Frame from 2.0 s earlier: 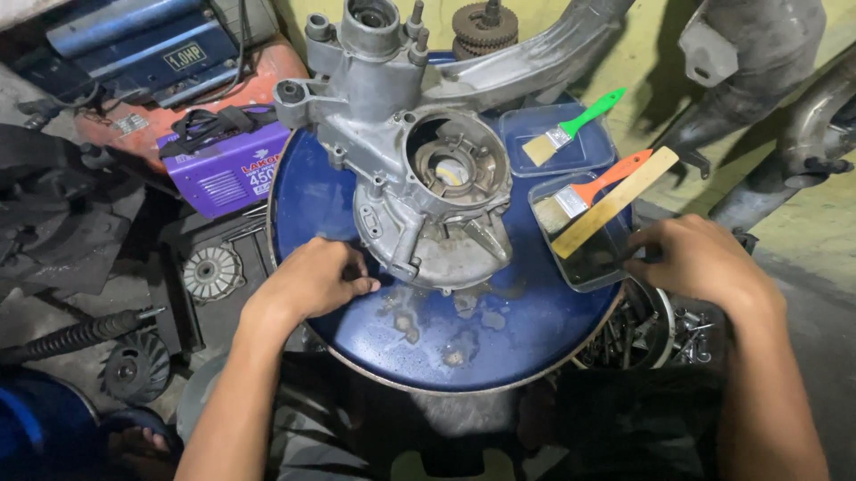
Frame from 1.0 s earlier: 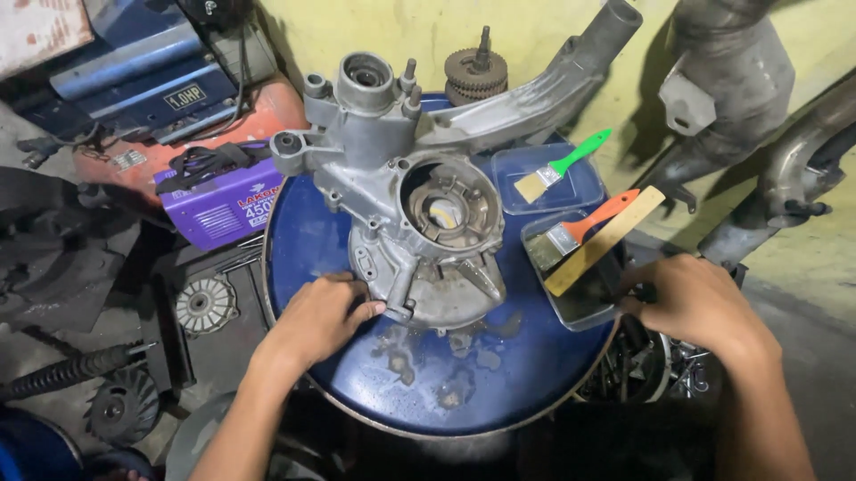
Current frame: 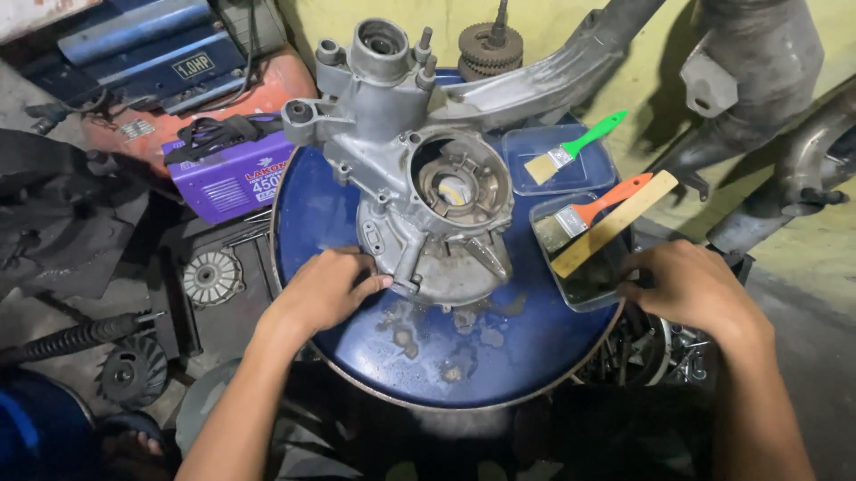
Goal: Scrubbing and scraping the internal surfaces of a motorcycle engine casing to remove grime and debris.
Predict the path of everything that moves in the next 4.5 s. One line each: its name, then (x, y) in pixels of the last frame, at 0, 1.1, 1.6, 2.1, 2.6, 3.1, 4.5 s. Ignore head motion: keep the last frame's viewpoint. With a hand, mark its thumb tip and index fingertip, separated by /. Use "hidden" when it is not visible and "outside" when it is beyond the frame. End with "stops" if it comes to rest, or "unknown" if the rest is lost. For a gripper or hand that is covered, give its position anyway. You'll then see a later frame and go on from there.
small black wire brush: (623, 278) (471, 261) (469, 245) (454, 254) (469, 247) (494, 239) (455, 236)
left hand: (391, 281)/(359, 291) (388, 293)/(371, 283) (389, 303)/(378, 281) (400, 290)/(377, 284) (397, 299)/(377, 293) stops
right hand: (624, 291)/(619, 284) (507, 274)/(491, 270) (515, 274)/(484, 255) (482, 263)/(463, 262) (491, 257)/(483, 257) (512, 244)/(508, 245) (478, 247)/(477, 245)

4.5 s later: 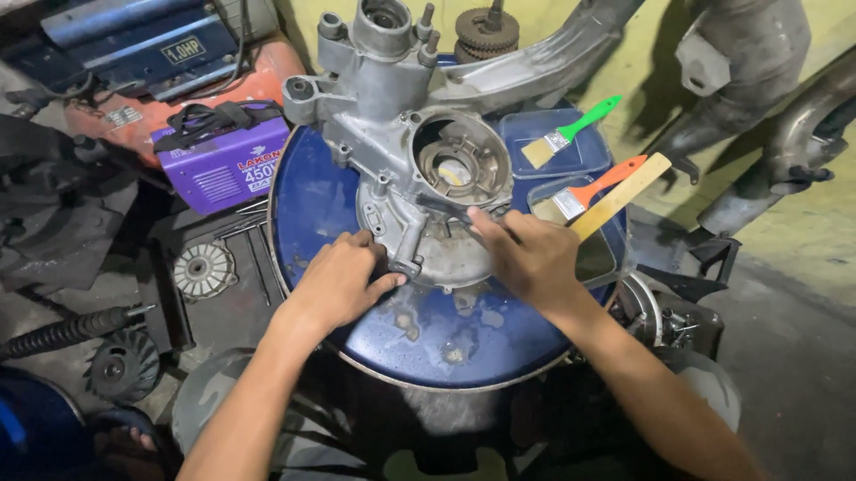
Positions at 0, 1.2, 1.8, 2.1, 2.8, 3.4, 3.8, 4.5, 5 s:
small black wire brush: (457, 214) (494, 219) (476, 222) (488, 229) (454, 228) (457, 234) (469, 233) (479, 222) (471, 229)
right hand: (481, 224)/(480, 222) (517, 224)/(512, 221) (503, 239)/(499, 238) (519, 235)/(514, 248) (490, 251)/(476, 249) (483, 248)/(474, 249) (496, 247)/(488, 249) (506, 241)/(501, 243) (500, 240)/(491, 247)

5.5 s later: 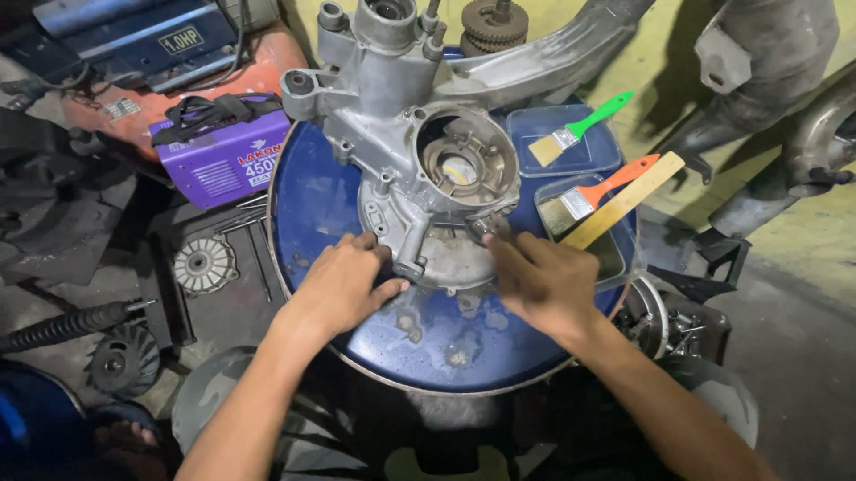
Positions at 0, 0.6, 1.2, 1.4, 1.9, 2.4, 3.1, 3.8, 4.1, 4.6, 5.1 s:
small black wire brush: (477, 232) (473, 237) (483, 214) (469, 237) (470, 235) (473, 229) (478, 225) (479, 224) (478, 225) (470, 235) (477, 227)
right hand: (507, 253)/(500, 266) (507, 252)/(490, 259) (512, 247)/(493, 233) (507, 269)/(480, 254) (503, 263)/(479, 252) (507, 259)/(483, 251) (511, 256)/(492, 252) (511, 253)/(490, 246) (508, 251)/(493, 252) (499, 264)/(478, 257) (512, 257)/(488, 244)

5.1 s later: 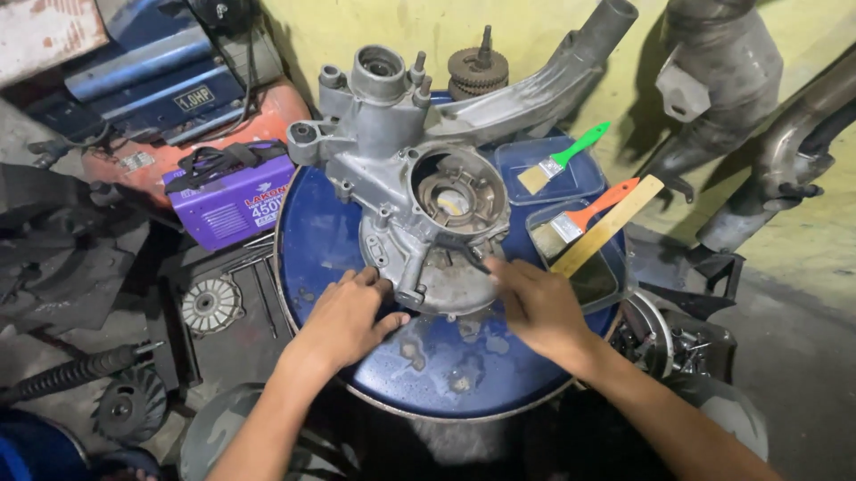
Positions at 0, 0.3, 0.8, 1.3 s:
small black wire brush: (471, 255) (465, 263) (485, 243) (471, 253)

